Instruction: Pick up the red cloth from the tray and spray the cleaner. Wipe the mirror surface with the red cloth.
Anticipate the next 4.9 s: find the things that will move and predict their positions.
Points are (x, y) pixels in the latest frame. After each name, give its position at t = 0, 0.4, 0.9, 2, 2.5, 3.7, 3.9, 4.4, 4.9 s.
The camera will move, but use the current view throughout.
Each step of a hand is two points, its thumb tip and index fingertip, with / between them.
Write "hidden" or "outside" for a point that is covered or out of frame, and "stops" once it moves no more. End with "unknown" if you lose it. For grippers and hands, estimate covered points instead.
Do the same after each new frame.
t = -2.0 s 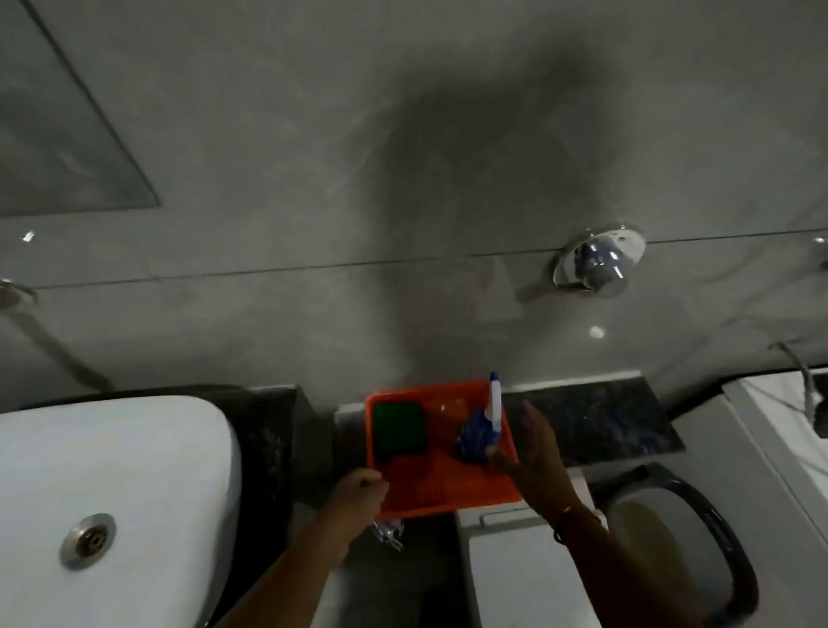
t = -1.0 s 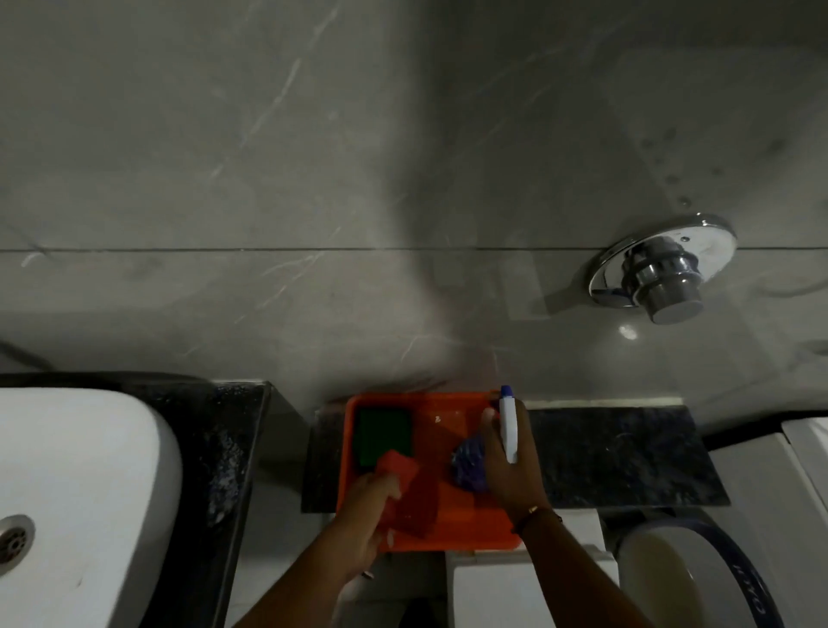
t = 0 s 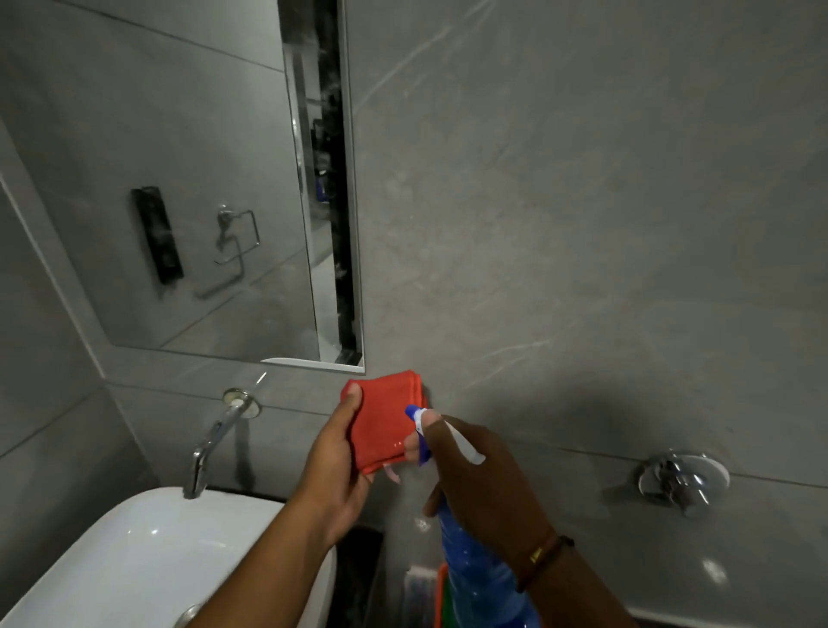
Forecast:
red cloth: (384, 418) (374, 421) (373, 404) (342, 375) (339, 382) (384, 394) (397, 440) (404, 499) (408, 477)
blue spray bottle: (475, 550) (467, 561) (481, 552) (475, 536) (452, 562) (505, 593) outside outside outside
left hand: (357, 389)/(382, 396) (346, 392)/(367, 393) (338, 373)/(362, 373) (297, 344)/(327, 343) (294, 352)/(324, 349) (349, 369)/(376, 368) (370, 422)/(385, 417) (389, 470)/(387, 471) (384, 445)/(387, 446)
right hand: (426, 408)/(418, 463) (410, 419)/(413, 483) (416, 412)/(426, 464) (420, 391)/(407, 431) (390, 411)/(382, 454) (482, 486)/(475, 509) (545, 570)/(550, 569) (545, 608)/(571, 583) outside/(584, 553)

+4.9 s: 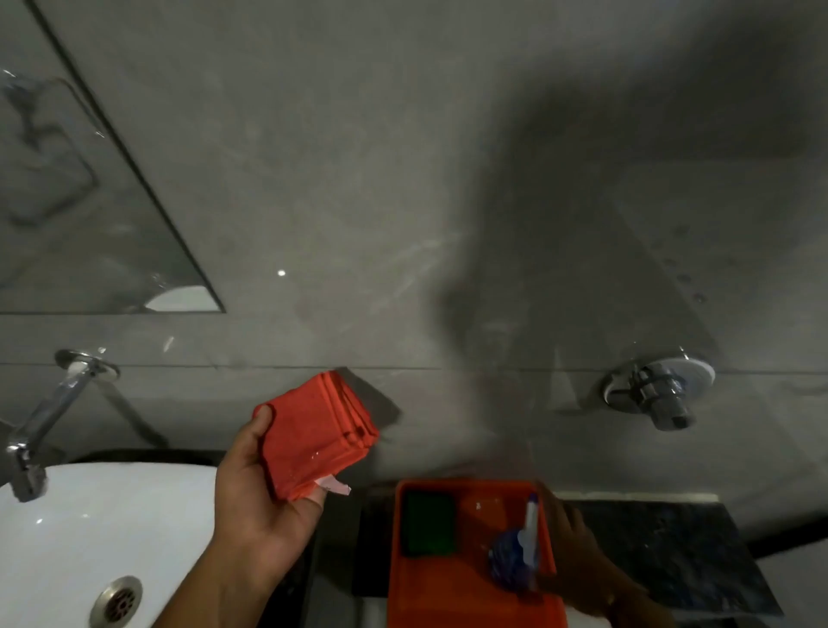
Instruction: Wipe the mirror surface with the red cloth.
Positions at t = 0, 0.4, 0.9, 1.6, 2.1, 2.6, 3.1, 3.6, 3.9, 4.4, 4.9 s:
red cloth: (317, 434) (139, 376) hidden hidden hidden hidden hidden hidden outside hidden outside
left hand: (268, 407)/(287, 398) (30, 338)/(90, 312) unknown
right hand: (521, 551)/(544, 467) (261, 205)/(272, 95) unknown

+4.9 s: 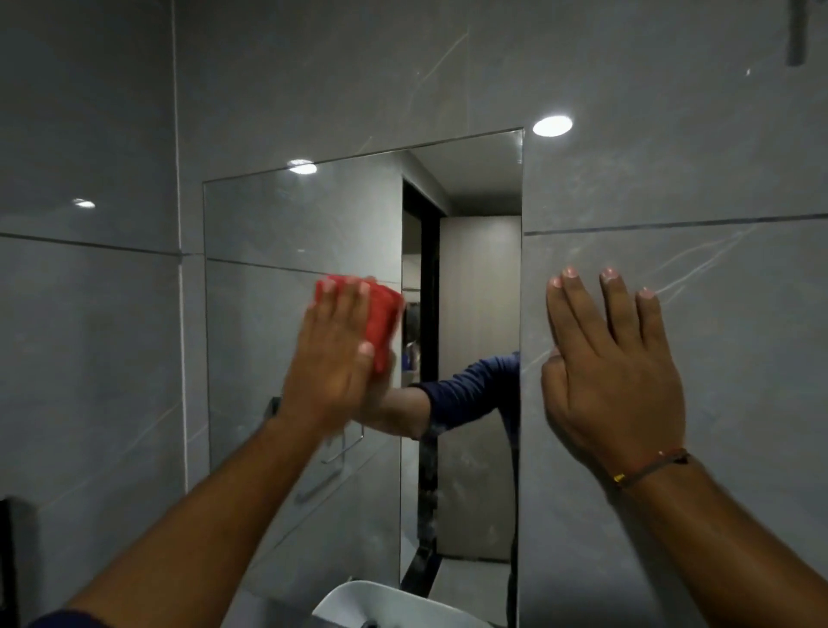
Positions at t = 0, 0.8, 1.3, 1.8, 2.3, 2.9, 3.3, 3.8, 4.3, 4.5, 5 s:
red cloth: (366, 315) (375, 396) (422, 462) (223, 470) (487, 555) (231, 480) (270, 544) outside (219, 545) (231, 564) outside
left hand: (368, 338)/(353, 284) (382, 402)/(339, 373) (403, 491)/(411, 434) (226, 473)/(193, 467) (508, 605)/(498, 538) (233, 493)/(204, 470) (285, 546)/(251, 551) outside (241, 544)/(192, 542) (259, 557)/(214, 560) outside
right hand: (560, 347)/(570, 277) (560, 350)/(567, 278) (560, 423)/(567, 353) (548, 441)/(555, 370) (554, 445)/(554, 375) (541, 444)/(552, 377) (544, 444)/(554, 376) (547, 450)/(552, 382) (542, 448)/(550, 384) (545, 449)/(553, 383) (593, 563)/(577, 483)

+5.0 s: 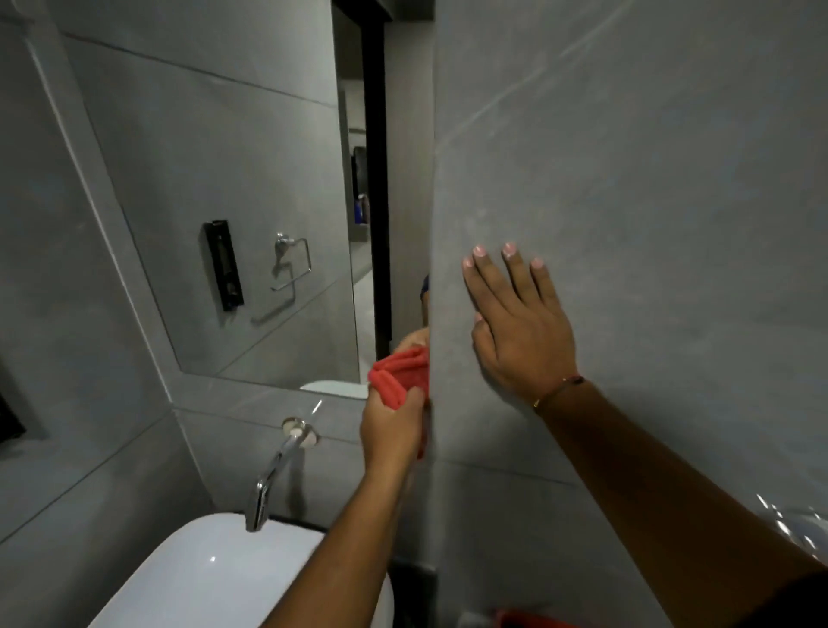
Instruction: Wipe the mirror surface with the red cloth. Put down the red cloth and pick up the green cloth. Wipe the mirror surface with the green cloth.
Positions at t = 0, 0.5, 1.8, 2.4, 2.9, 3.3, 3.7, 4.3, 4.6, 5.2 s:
red cloth: (399, 379) (513, 593) outside outside hidden hidden hidden hidden hidden hidden
green cloth: hidden outside outside (557, 609) (396, 317) outside outside outside outside (91, 115)
left hand: (417, 391)/(410, 381) (500, 590)/(507, 576) outside (554, 604)/(541, 606) (381, 314)/(374, 284) outside outside outside outside (99, 124)/(60, 104)
right hand: (484, 315)/(478, 256) (624, 453)/(632, 397) (622, 504)/(637, 457) (610, 502)/(630, 459) (500, 334)/(519, 267) (480, 209)/(499, 120) (476, 176)/(503, 88) (464, 153)/(490, 67) (471, 165)/(495, 83) (457, 175)/(477, 88)

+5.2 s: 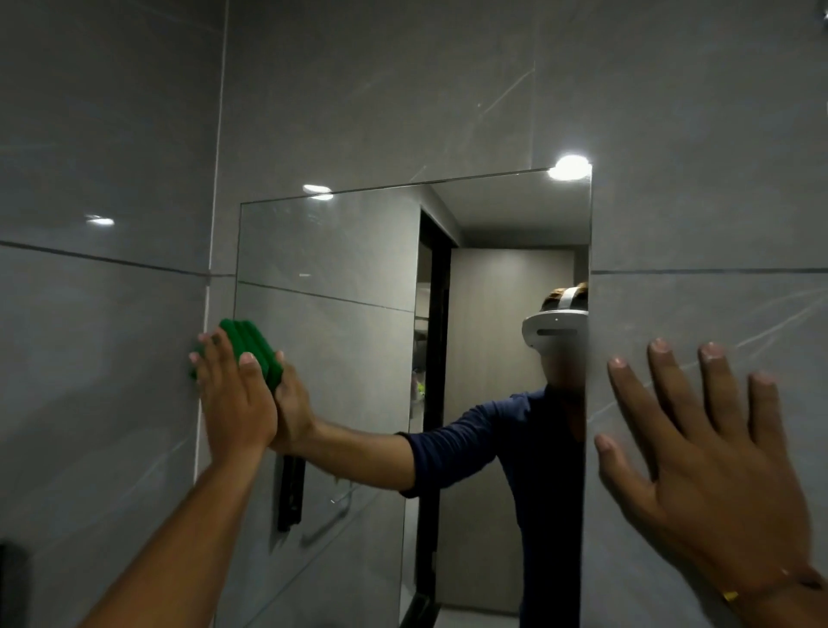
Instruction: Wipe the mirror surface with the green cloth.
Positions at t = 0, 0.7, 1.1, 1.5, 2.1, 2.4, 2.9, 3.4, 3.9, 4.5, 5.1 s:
green cloth: (241, 355) (499, 212) (484, 298) (239, 321) (536, 406) (378, 394) (266, 447) (532, 501) (231, 421) (551, 531) (259, 457)
left hand: (241, 359)/(213, 338) (551, 239)/(514, 185) (476, 324)/(475, 264) (238, 329)/(214, 306) (554, 461)/(554, 393) (377, 420)/(373, 364) (290, 434)/(257, 427) (526, 562)/(555, 504) (233, 438)/(212, 407) (597, 608)/(583, 529) (261, 483)/(243, 440)
right hand: (609, 444)/(629, 360) (638, 430)/(643, 357) (641, 436)/(652, 361) (621, 437)/(648, 364) (659, 448)/(655, 376) (625, 448)/(652, 376) (633, 449)/(659, 376) (640, 462)/(650, 385) (619, 467)/(647, 395) (630, 478)/(641, 401) (619, 480)/(639, 404)

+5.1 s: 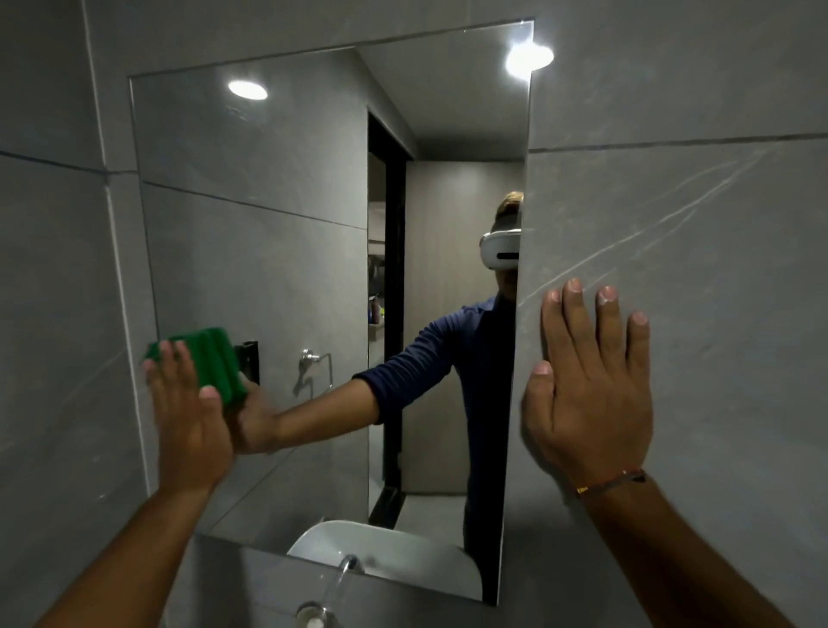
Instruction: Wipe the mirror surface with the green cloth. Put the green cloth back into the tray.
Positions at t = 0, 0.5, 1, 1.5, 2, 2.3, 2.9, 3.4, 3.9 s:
green cloth: (199, 368) (372, 433) (389, 474) (180, 467) (461, 513) (436, 553) (204, 498) outside outside
left hand: (204, 391)/(179, 353) (400, 444)/(350, 411) (377, 513)/(383, 460) (187, 477)/(154, 467) (520, 548)/(466, 496) (407, 587)/(449, 564) (225, 507)/(173, 495) outside outside
right hand: (546, 357)/(569, 287) (537, 363)/(562, 290) (531, 436)/(533, 374) (542, 432)/(540, 376) (545, 442)/(537, 383) (544, 441)/(538, 385) (548, 439)/(539, 382) outside/(734, 568) outside

